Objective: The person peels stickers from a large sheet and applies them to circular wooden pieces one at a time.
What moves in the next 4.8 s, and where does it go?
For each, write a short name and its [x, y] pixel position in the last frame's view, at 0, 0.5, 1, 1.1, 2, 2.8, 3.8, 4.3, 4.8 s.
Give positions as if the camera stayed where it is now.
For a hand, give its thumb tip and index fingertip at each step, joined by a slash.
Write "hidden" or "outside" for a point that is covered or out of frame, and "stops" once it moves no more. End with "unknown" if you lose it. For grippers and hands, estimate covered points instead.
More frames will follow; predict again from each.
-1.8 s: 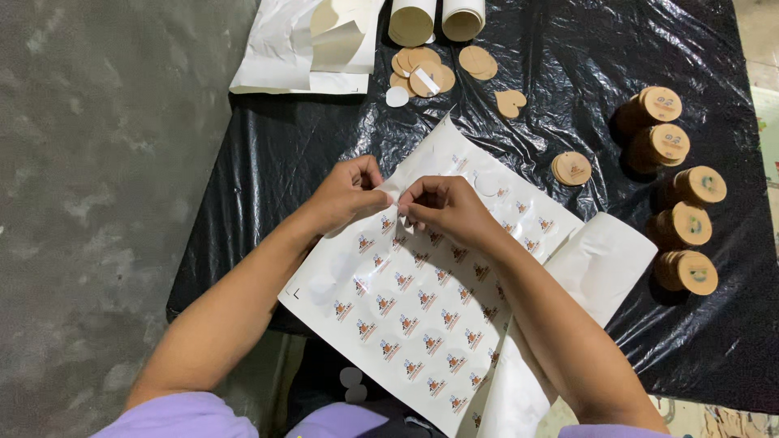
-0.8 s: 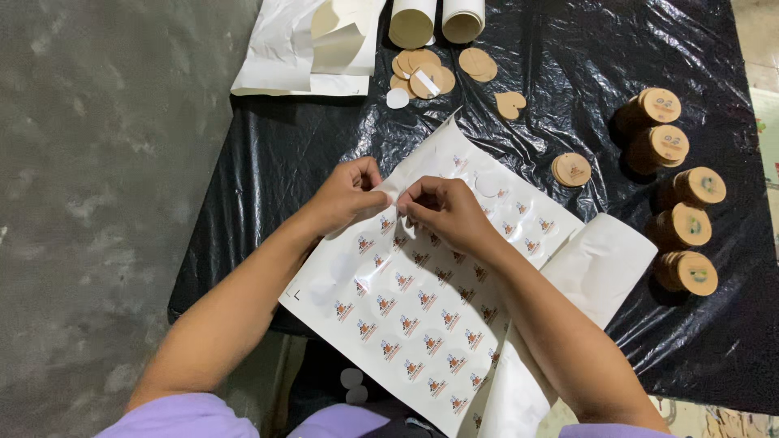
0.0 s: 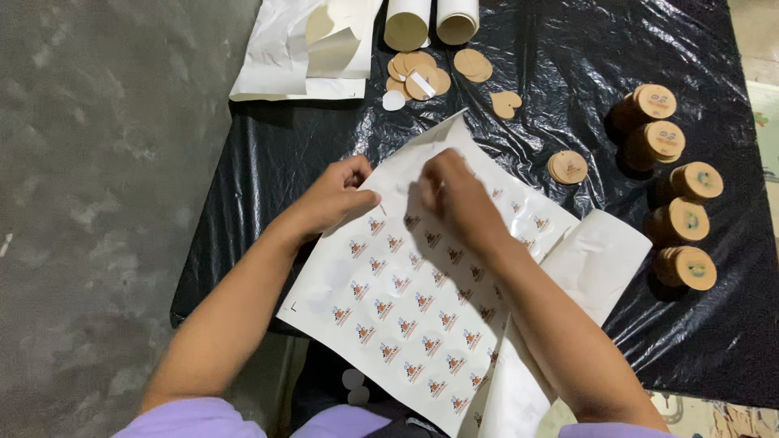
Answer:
round wooden disc: [421, 84] [421, 84] [421, 84] [425, 85] [409, 97] [422, 165] [426, 170] stops
round logo sticker: [417, 192] [428, 176] [459, 161] [463, 163] [482, 136] [433, 164] [430, 170] stops
left hand: [375, 200]/[375, 186] [394, 206]/[405, 168] [405, 123]/[413, 114] [404, 105]/[428, 89] [386, 83]/[399, 83] [409, 171]/[415, 164] stops
right hand: [426, 182]/[426, 182] [434, 175]/[438, 176] [480, 163]/[491, 158] [479, 164]/[491, 151] [481, 140]/[505, 105] [442, 166]/[445, 156] [437, 164]/[455, 150] stops

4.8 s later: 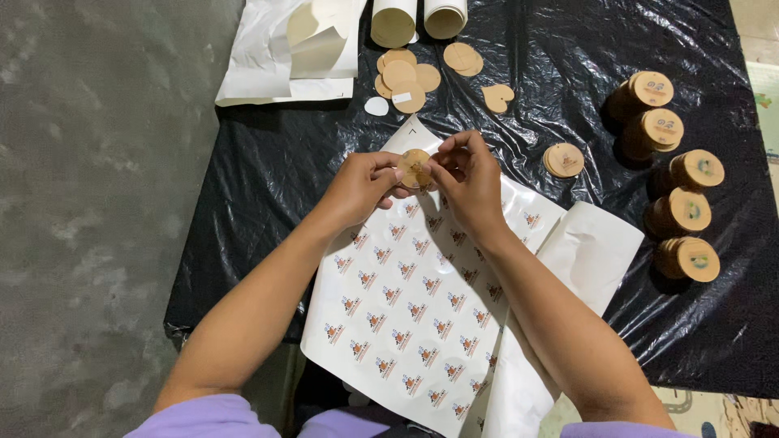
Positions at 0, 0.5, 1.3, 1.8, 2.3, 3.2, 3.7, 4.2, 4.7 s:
round wooden disc: [416, 169] [416, 169] [418, 174] [463, 150] [498, 155] [561, 162] stops
round logo sticker: [417, 170] [417, 171] [418, 174] [463, 150] [498, 155] [561, 162] stops
round logo sticker: hidden hidden hidden hidden [360, 234] [360, 234] [372, 226] stops
left hand: [401, 173]/[410, 165] [401, 176]/[410, 170] [405, 180]/[416, 175] [403, 178]/[413, 170] [386, 191]/[368, 144] [357, 227]/[363, 207] [369, 216]/[366, 193] stops
right hand: [425, 164]/[442, 150] [426, 164]/[442, 150] [426, 154]/[428, 179] [462, 135]/[463, 135] [561, 158]/[574, 139] [378, 231]/[392, 209] [375, 229]/[386, 224] stops

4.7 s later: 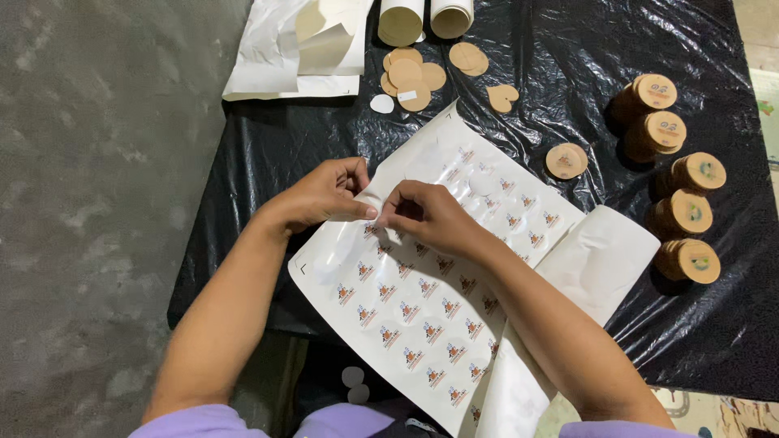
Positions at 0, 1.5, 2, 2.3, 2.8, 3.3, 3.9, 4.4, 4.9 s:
left hand: [375, 213]/[368, 190] [375, 211]/[372, 187] [370, 222]/[372, 190] [372, 219]/[371, 185] [372, 218]/[366, 189] [369, 218]/[369, 194] [388, 205]/[384, 189] [381, 205]/[377, 195] [379, 205]/[375, 196]

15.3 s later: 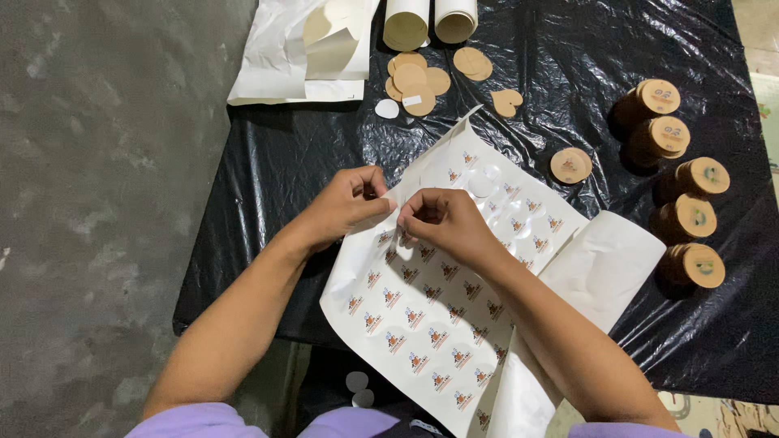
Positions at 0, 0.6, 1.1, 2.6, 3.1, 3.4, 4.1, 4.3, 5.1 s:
round logo sticker: [403, 227] [404, 225] [439, 192] [425, 189] [430, 189] [428, 191] [426, 189] [426, 189] [426, 196]
left hand: [392, 207]/[386, 201] [389, 201]/[383, 195] [362, 212]/[353, 201] [428, 179]/[421, 176] [433, 192]/[427, 177] [431, 189]/[425, 175] stops
right hand: [399, 227]/[397, 226] [399, 221]/[403, 223] [444, 194]/[439, 195] [429, 184]/[425, 184] stops

